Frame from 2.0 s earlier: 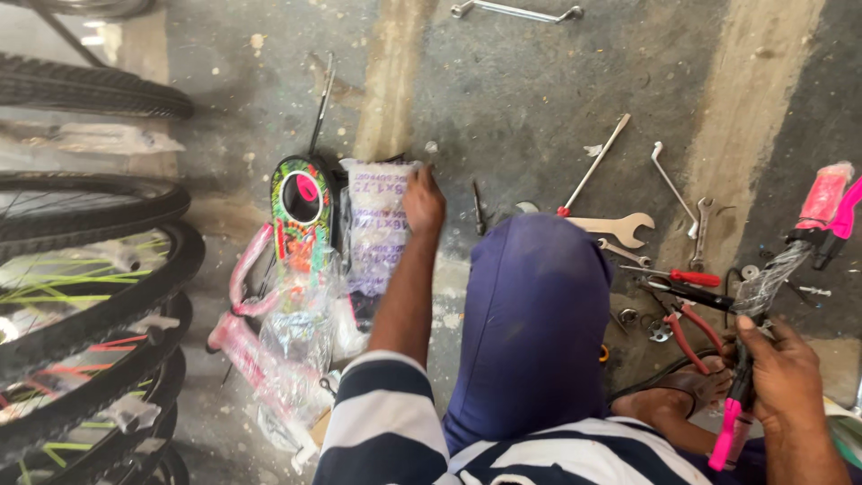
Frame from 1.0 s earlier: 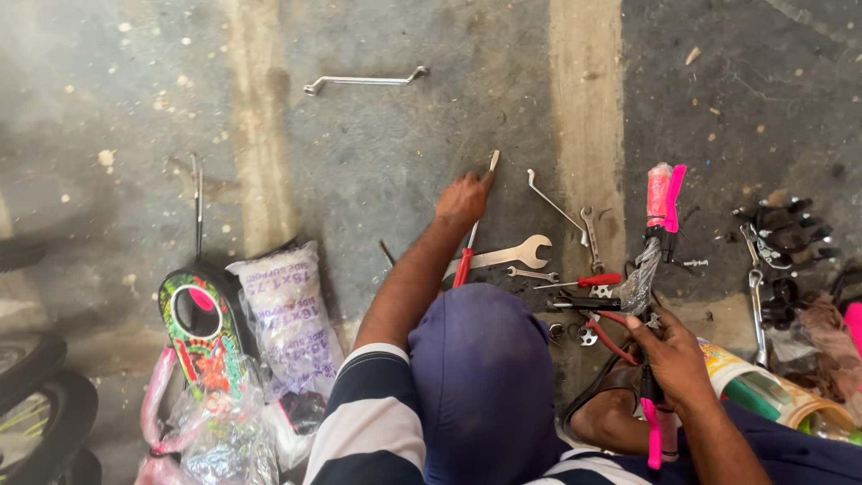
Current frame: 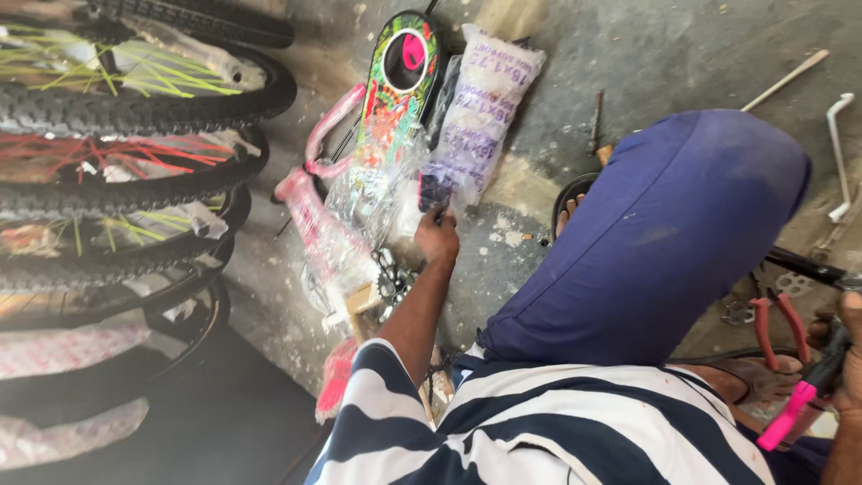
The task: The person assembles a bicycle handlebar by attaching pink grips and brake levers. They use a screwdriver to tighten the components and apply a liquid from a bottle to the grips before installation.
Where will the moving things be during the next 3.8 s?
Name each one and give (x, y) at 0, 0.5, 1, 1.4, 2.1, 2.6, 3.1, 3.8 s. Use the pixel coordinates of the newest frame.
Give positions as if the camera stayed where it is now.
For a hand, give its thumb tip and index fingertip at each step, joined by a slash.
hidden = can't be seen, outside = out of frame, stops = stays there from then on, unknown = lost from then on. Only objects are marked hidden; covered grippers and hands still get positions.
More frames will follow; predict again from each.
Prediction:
bicycle handlebar with pink grips and brake levers: (838, 303) (833, 294) outside outside outside outside outside (826, 330)
left hand: (449, 208)/(443, 203) (447, 182)/(434, 182) (469, 170)/(429, 162) outside outside outside outside (838, 292)/outside
right hand: (843, 297)/(817, 312) (818, 303)/(811, 298) outside outside (849, 313)/(846, 291) outside outside outside

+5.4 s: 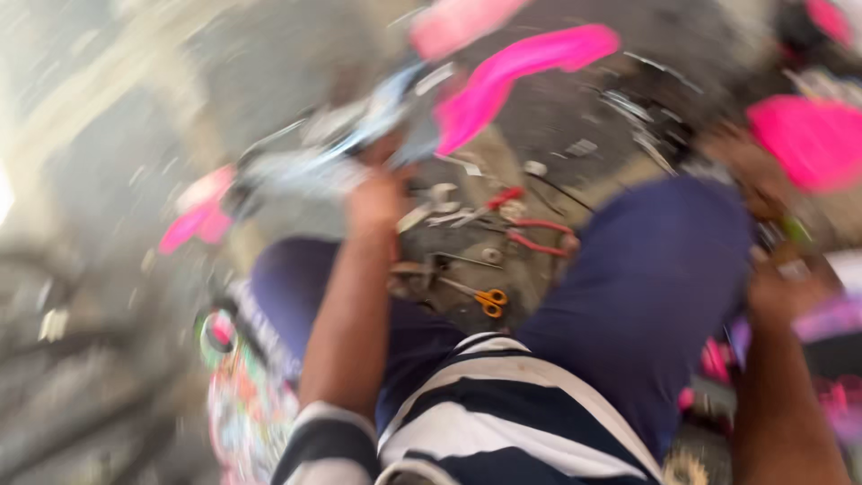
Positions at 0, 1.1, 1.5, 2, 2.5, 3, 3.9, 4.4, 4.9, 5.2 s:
bicycle handlebar with pink grips and brake levers: (347, 145) (359, 147) (380, 157) (419, 136) (395, 142) (371, 151) (384, 150) stops
small oil bottle with green cap and label: hidden hidden (466, 235) (480, 238) (484, 249) (491, 230) (481, 238) (476, 228) (483, 244) (486, 243)
left hand: (404, 178)/(396, 145) (375, 149)/(338, 114) (375, 164)/(354, 114) (406, 149)/(401, 129) (357, 140)/(364, 125) (339, 142)/(380, 132) (348, 141)/(392, 131) stops
right hand: (754, 249)/(800, 245) (726, 274)/(725, 208) (473, 232)/(461, 209) (481, 238)/(475, 205) (465, 279)/(479, 228) (513, 256)/(486, 202) (504, 258)/(469, 203) (500, 258)/(464, 202) (508, 264)/(471, 209) (510, 266)/(476, 211)

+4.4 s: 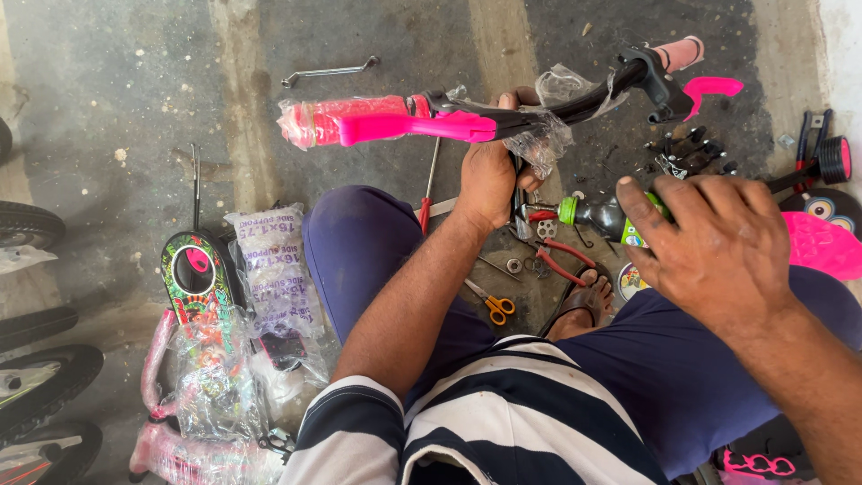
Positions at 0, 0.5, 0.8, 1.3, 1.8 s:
bicycle handlebar with pink grips and brake levers: (532, 121) (533, 123) (530, 124) (511, 122) (450, 115)
small oil bottle with green cap and label: (620, 218) (616, 236) (617, 236) (606, 240) outside
left hand: (502, 98)/(545, 106) (503, 103)/(545, 110) (502, 102)/(543, 106) (487, 102)/(528, 110) (439, 113)/(464, 126)
right hand: (628, 253)/(625, 189) (628, 262)/(623, 198) (629, 264)/(625, 202) (619, 265)/(615, 211) (848, 258)/outside

